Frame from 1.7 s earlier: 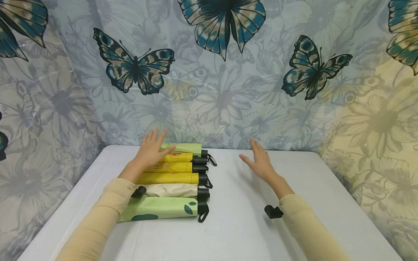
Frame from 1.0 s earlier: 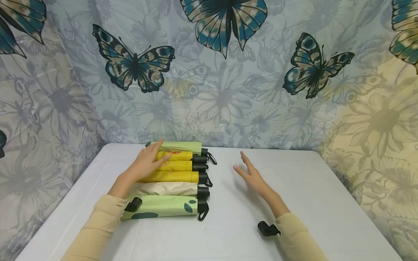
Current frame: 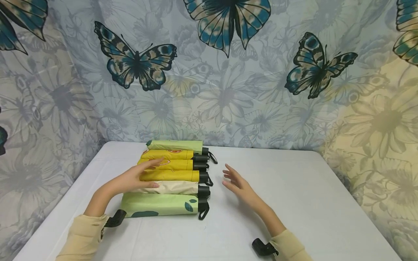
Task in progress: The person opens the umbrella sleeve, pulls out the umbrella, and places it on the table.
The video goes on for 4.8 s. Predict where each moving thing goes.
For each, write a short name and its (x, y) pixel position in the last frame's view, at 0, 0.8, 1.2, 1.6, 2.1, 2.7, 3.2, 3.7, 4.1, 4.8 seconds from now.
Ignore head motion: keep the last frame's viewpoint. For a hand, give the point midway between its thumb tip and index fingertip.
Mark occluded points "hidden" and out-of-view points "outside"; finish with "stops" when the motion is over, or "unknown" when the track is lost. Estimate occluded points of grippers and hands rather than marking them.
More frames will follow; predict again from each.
left hand: (166, 172) (158, 191) (151, 197) (149, 199) (149, 200) stops
right hand: (230, 173) (217, 191) (215, 196) (213, 199) (211, 203) (208, 205) (206, 205) (206, 207) (210, 206) (217, 206)

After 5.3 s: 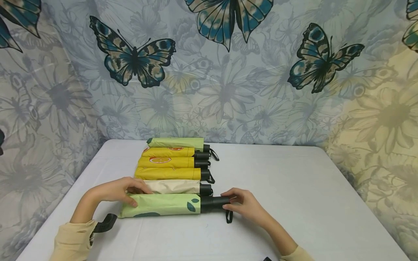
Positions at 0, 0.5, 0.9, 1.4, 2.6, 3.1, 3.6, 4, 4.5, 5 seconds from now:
black folded umbrella with yellow tip: (214, 204) (219, 203) (222, 203) (226, 202) (241, 199) (252, 197) (261, 192) (263, 191) (267, 193) (266, 195)
right hand: (227, 202) (239, 201) (245, 200) (255, 194) (284, 189) (297, 186) (308, 184) (310, 184) (313, 186) (311, 187)

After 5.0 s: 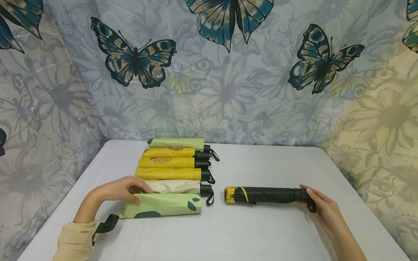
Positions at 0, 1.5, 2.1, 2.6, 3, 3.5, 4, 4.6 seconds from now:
left hand: (151, 200) (151, 200) (153, 196) (155, 184) (154, 185) stops
right hand: (311, 188) (306, 189) (303, 190) (304, 190) (304, 187) (304, 179) (282, 172) (256, 168)

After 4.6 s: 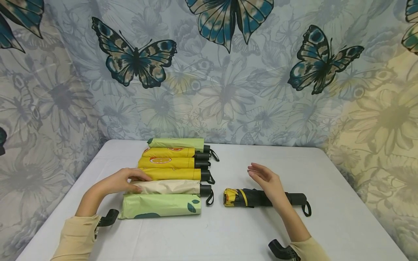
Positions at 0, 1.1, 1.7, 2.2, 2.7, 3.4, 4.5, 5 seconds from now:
right hand: (256, 169) (227, 173) (218, 178) (210, 182) (207, 183) (207, 188) stops

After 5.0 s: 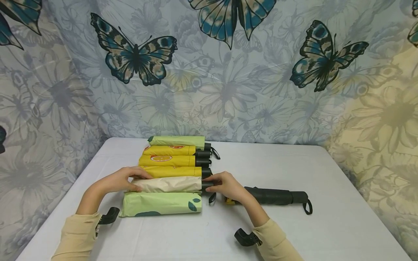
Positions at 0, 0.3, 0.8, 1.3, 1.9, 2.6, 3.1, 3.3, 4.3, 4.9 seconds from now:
black folded umbrella with green striped tip: (208, 187) (208, 187) (210, 186) (214, 185) (216, 184) (220, 180) (225, 180) (226, 180) (232, 179) (239, 179)
right hand: (209, 186) (210, 186) (213, 185) (222, 185) (224, 181) (238, 173) (245, 172) (246, 172) (258, 170) (270, 169)

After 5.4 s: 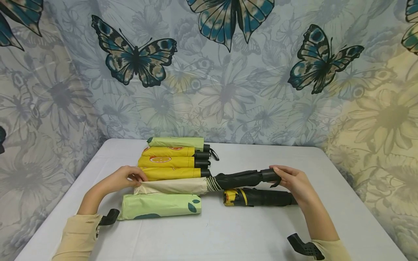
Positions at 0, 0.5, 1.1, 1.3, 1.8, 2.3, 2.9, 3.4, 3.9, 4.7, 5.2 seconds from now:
black folded umbrella with green striped tip: (243, 179) (248, 178) (256, 179) (260, 179) (262, 180) (263, 182) stops
left hand: (148, 185) (149, 185) (149, 184) (149, 185) (149, 185) (149, 184) (149, 185) (149, 184) (150, 185) (150, 171) (151, 172)
right hand: (278, 167) (286, 168) (301, 170) (305, 172) unknown

